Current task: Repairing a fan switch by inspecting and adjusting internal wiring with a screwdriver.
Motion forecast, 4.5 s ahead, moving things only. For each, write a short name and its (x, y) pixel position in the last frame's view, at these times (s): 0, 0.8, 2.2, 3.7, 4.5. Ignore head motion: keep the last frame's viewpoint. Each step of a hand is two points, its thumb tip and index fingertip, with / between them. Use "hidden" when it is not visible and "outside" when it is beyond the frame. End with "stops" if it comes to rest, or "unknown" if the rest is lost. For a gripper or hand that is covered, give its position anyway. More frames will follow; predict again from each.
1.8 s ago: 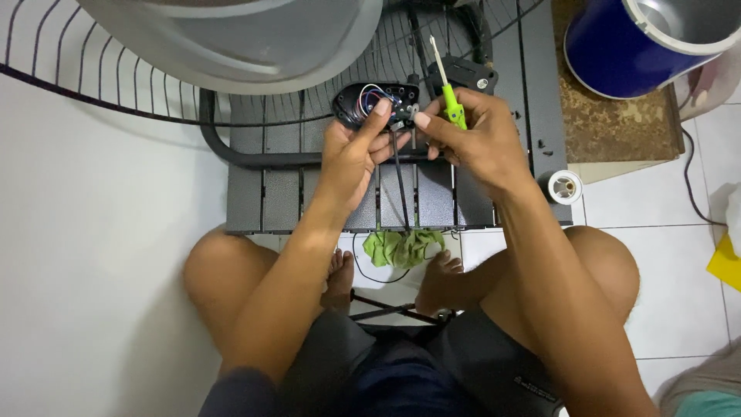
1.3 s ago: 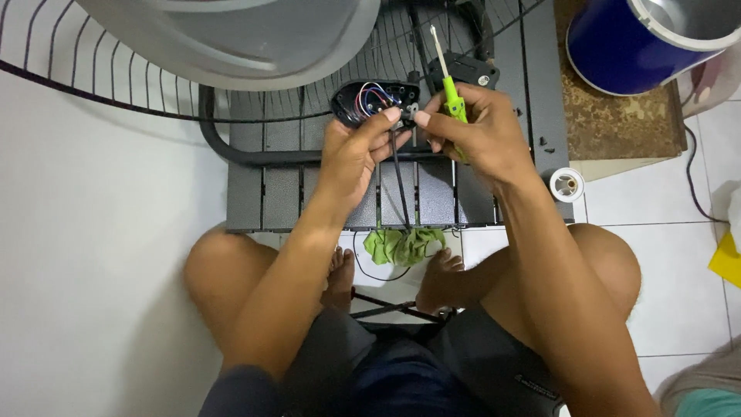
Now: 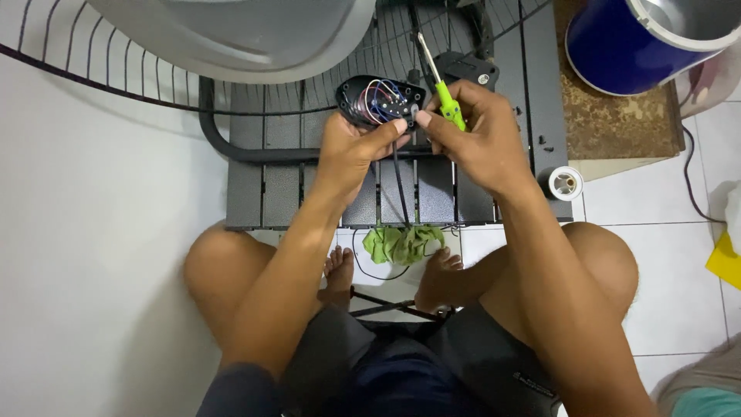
green-handled screwdriver: (446, 97) (442, 93) (433, 108) (464, 111) (461, 112)
left hand: (404, 127)/(393, 106) (396, 120)/(373, 95) (405, 123)/(384, 99) (401, 128)/(384, 101) (406, 127)/(392, 107)
right hand: (422, 119)/(428, 112) (416, 110)/(423, 103) (417, 131)/(421, 116) (431, 109)/(435, 126) (429, 108)/(430, 120)

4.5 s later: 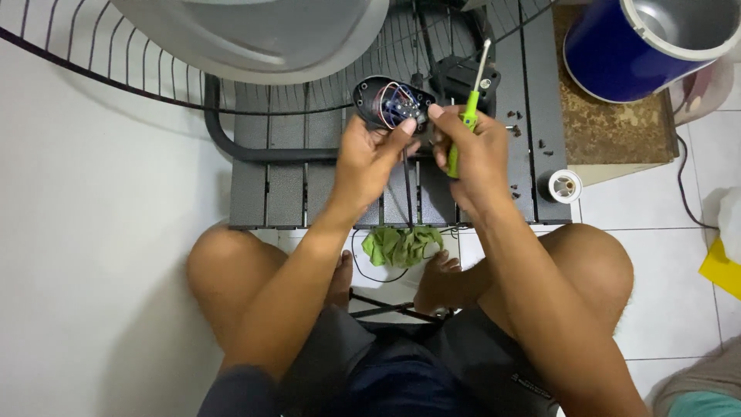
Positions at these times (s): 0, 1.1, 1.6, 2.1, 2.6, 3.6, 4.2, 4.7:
black fan switch housing with wires: (394, 103) (384, 117) (389, 116) (387, 110) (384, 106) stops
green-handled screwdriver: (469, 112) (459, 112) (467, 110) (454, 111) (448, 106) (442, 106) (439, 120) (444, 112)
left hand: (413, 126)/(399, 106) (405, 125)/(404, 120) (414, 135)/(386, 116) (406, 137)/(386, 107) (402, 130)/(393, 111) (404, 133)/(392, 107) (395, 126)/(391, 105) (392, 128)/(391, 108)
right hand: (437, 108)/(438, 120) (427, 108)/(432, 112) (435, 111)/(438, 115) (436, 123)/(436, 106) (429, 125)/(425, 119) (419, 113)/(419, 109) (420, 134)/(425, 100) (421, 124)/(422, 108)

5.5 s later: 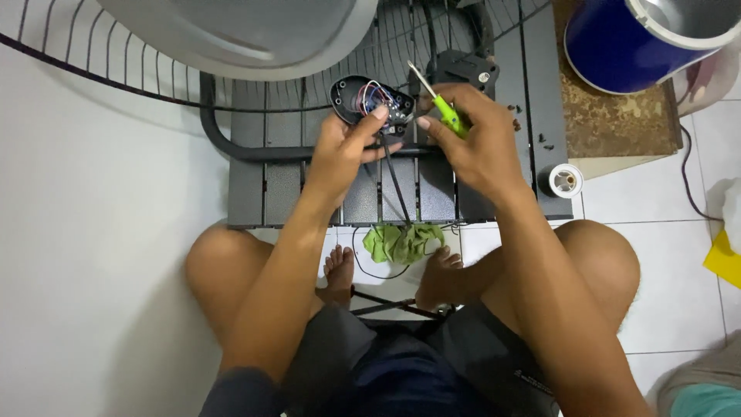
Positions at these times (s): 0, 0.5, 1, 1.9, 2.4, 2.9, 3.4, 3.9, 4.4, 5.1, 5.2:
black fan switch housing with wires: (372, 104) (375, 121) (371, 114) (378, 122) stops
green-handled screwdriver: (443, 108) (447, 107) (438, 107) (441, 101) (435, 106) (432, 110) (429, 110) (432, 108) (427, 119) (453, 111) (454, 111)
left hand: (385, 114)/(381, 101) (368, 91)/(376, 136) (391, 115)/(382, 106) (394, 109)/(392, 114) (376, 86)/(389, 112) (391, 106)/(388, 111) (370, 101)/(382, 108) (397, 112)/(389, 110) (398, 109)/(391, 107) (397, 120)/(387, 110) (397, 124)/(392, 115)
right hand: (418, 122)/(424, 105) (422, 120)/(424, 108) (418, 125)/(416, 111) (416, 122)/(415, 109) (416, 125)/(418, 119) (408, 128)/(412, 116) (408, 128)/(412, 118) (412, 131)/(413, 119) (411, 125)/(411, 119) (423, 112)/(430, 125) (419, 112)/(430, 119)

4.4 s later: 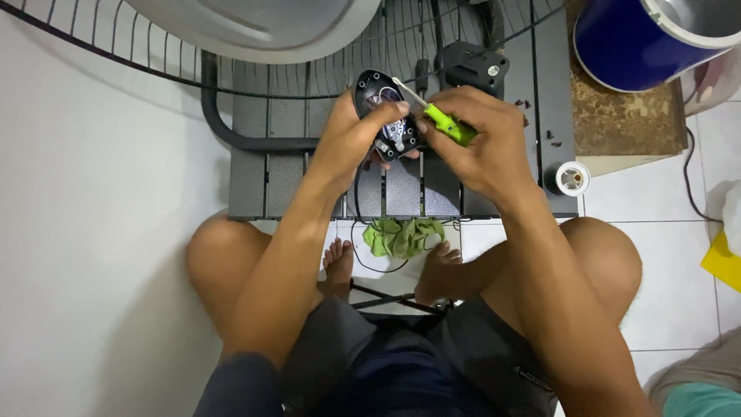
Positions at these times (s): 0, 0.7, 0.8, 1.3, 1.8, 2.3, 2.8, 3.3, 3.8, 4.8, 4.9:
green-handled screwdriver: (439, 117) (464, 109) (466, 110) (468, 110) (470, 111) (467, 112) (465, 115) (467, 113) (467, 111) stops
left hand: (410, 106)/(402, 103) (408, 117)/(398, 106) (408, 121)/(402, 112) (370, 75)/(401, 131) (383, 86)/(401, 117) (379, 80)/(404, 114) (400, 109)/(403, 106) (410, 120)/(403, 101) (402, 103)/(399, 108) (410, 109)/(404, 108) (411, 107)/(404, 108)
right hand: (422, 122)/(422, 116) (434, 109)/(440, 123) (430, 110)/(440, 117) (442, 105)/(447, 101) (447, 100)/(440, 104) (440, 109)/(439, 104) (430, 115)/(433, 102) (433, 113)/(438, 100) (430, 112)/(437, 106) (432, 114)/(434, 124) (430, 113)/(438, 120)

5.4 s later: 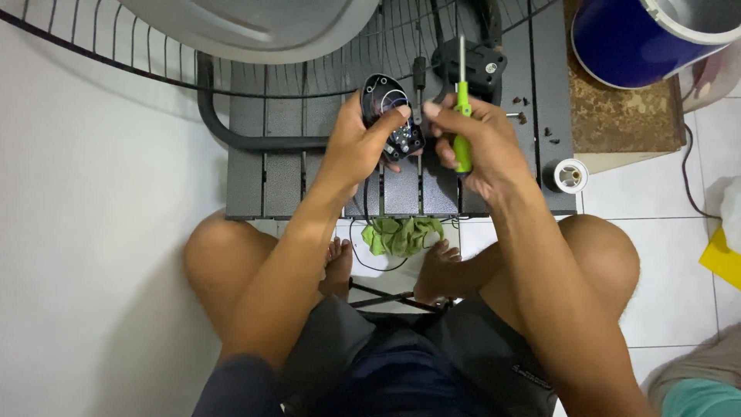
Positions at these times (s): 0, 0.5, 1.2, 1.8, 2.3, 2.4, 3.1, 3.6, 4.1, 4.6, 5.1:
green-handled screwdriver: (463, 108) (461, 105) (454, 108) (452, 109) (453, 109) (454, 109) (453, 113) (448, 114) (449, 113) (449, 114) (473, 109)
left hand: (406, 109)/(402, 104) (412, 115)/(401, 110) (407, 115)/(399, 113) (409, 105)/(396, 109) (391, 96)/(396, 119) (394, 100)/(397, 119) (398, 106)/(400, 113) (391, 105)/(391, 113) (399, 107)/(397, 115) (410, 115)/(405, 120) (397, 118)/(393, 114)
right hand: (431, 108)/(441, 109) (424, 115)/(430, 107) (425, 115)/(431, 117) (421, 120)/(424, 116) (422, 122)/(426, 117) (422, 123)/(427, 117) (419, 119)/(426, 114) (410, 126)/(420, 119) (411, 127)/(419, 121) (423, 109)/(434, 122) (443, 113)/(449, 134)

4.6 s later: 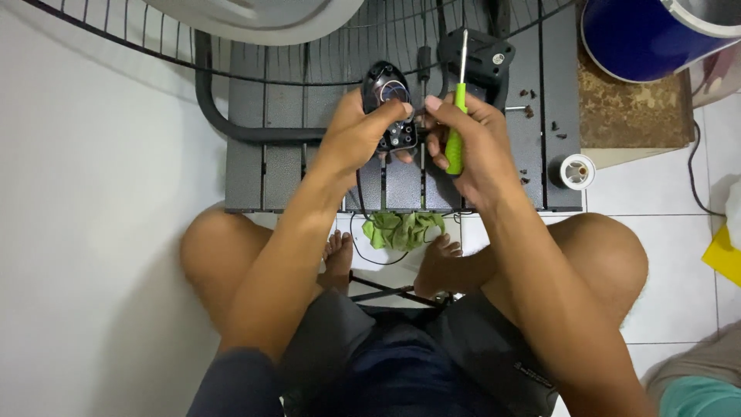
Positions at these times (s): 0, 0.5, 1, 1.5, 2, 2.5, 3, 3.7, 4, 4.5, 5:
green-handled screwdriver: (459, 104) (484, 100) (553, 88) (639, 68) (593, 73) (521, 97) (510, 104) (483, 112) (482, 115) (518, 102) (481, 130)
left hand: (418, 104)/(413, 110) (405, 108)/(400, 103) (406, 112)/(393, 101) (402, 114)/(393, 104) (402, 112)/(393, 106) (409, 113)/(398, 106) (406, 115)/(392, 103) (409, 116)/(402, 115) (406, 114)/(398, 110) (407, 109)/(394, 102) (415, 110)/(402, 97)
right hand: (432, 99)/(443, 113) (452, 103)/(458, 125) (525, 96)/(519, 106) (612, 54)/(597, 67) (565, 71)/(550, 89) (508, 110)/(510, 101) (513, 122)/(499, 91) (499, 126)/(484, 101) (492, 128)/(481, 102) (523, 115)/(511, 87) (484, 145)/(471, 113)

